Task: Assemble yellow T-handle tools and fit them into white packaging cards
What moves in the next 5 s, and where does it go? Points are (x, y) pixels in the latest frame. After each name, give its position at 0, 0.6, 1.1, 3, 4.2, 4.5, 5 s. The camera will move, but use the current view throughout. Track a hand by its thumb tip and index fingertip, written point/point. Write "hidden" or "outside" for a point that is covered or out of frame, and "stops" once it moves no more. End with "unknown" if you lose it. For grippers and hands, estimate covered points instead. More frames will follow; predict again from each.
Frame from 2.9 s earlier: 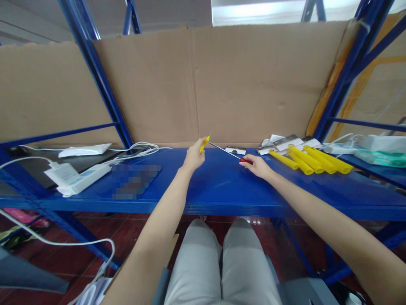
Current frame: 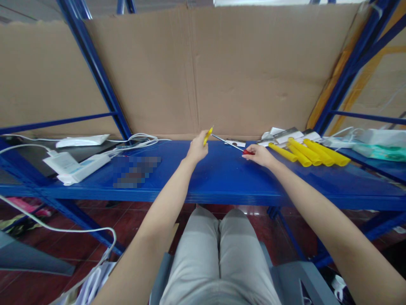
yellow T-handle scraper: (206, 140) (206, 140) (205, 141) (207, 152) (208, 160) stops
red-handled screwdriver: (239, 149) (239, 149) (240, 149) (252, 154) (258, 153) (258, 152) (265, 153)
left hand: (205, 145)/(210, 132) (205, 145)/(209, 132) (206, 145)/(210, 133) (204, 156)/(206, 146) (209, 154)/(207, 150) (211, 153)/(209, 151) (208, 150)/(208, 151)
right hand: (240, 156)/(246, 155) (241, 155)/(247, 158) (242, 155)/(248, 159) (256, 156)/(256, 155) (262, 156)/(263, 154) (258, 155)/(260, 152) (244, 149)/(249, 146)

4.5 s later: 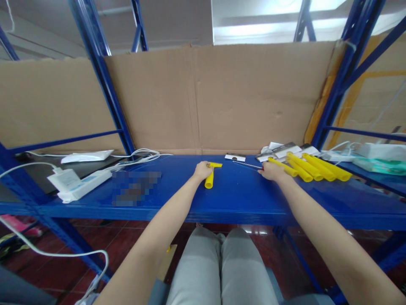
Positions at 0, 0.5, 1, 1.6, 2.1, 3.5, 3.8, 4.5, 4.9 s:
white and black packaging card: (235, 158) (235, 158) (235, 158) (231, 158) hidden (222, 155) (215, 151) (216, 151) (220, 148)
left hand: (212, 167)/(210, 165) (209, 165)/(209, 165) (210, 166)/(210, 167) (210, 166)/(211, 166) (209, 166)/(210, 166) (209, 163)/(209, 161) (206, 152)/(205, 152) (207, 154)/(206, 155) (211, 158)/(210, 158)
right hand: (259, 169)/(261, 166) (245, 163)/(250, 160) unknown

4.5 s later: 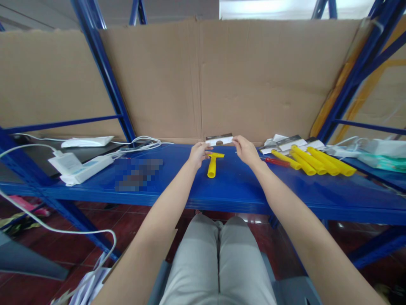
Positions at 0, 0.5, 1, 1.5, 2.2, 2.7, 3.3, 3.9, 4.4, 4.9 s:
yellow T-handle scraper: (213, 164) (213, 164) (214, 165) (203, 158) (190, 149) (202, 148) (219, 156) (221, 155) (222, 156) (222, 162)
white and black packaging card: (219, 140) (224, 138) (233, 134) (229, 138) (220, 151) (219, 157) (216, 152) (217, 151) stops
left hand: (210, 144)/(208, 144) (214, 148)/(212, 148) (217, 163)/(210, 161) unknown
right hand: (233, 141)/(230, 141) (232, 138)/(235, 142) (241, 134)/(242, 138) (239, 137)/(241, 139) (230, 145)/(229, 147) (227, 148)/(228, 151) (226, 150)/(227, 152) (227, 148)/(229, 150) (222, 151)/(225, 151) (219, 154)/(222, 151)

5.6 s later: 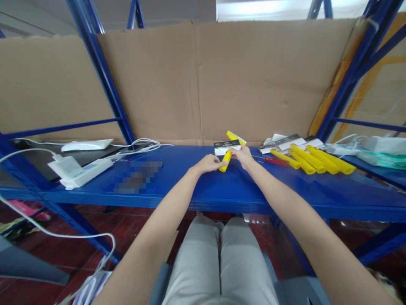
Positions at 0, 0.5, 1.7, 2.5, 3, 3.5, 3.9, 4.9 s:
yellow T-handle scraper: (227, 157) (229, 158) (232, 163) (231, 163) (230, 164) (230, 165) (236, 164) hidden
white and black packaging card: (227, 147) (232, 143) (235, 144) (230, 143) (229, 145) (219, 148) (222, 145) (275, 145)
left hand: (229, 162)/(219, 169) (231, 168)/(224, 174) (232, 149)/(230, 160) (228, 146)/(228, 149) (226, 147)/(227, 149) (217, 148)/(217, 149) (223, 144)/(223, 147) (226, 152)/(226, 152)
right hand: (227, 148)/(230, 146) (232, 144)/(236, 144) (239, 143)/(243, 138) (236, 141)/(240, 137) (234, 144)/(239, 138) (220, 158)/(219, 153) (225, 154)/(221, 152) (279, 154)/(277, 153)

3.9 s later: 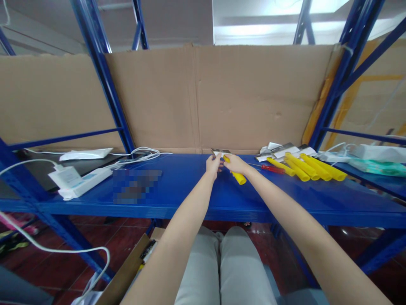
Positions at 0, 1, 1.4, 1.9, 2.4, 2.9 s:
white and black packaging card: (221, 154) (272, 153) (265, 154) stops
left hand: (221, 153)/(221, 156) (224, 160)/(224, 160) (224, 161)/(224, 160) (228, 168)/(231, 168) (235, 171)/(232, 175) (235, 171)/(232, 175)
right hand: (224, 163)/(220, 160) (276, 162)/(274, 161) (267, 160)/(266, 157) (259, 161)/(262, 163) (262, 161)/(260, 165) (258, 168)/(257, 168)

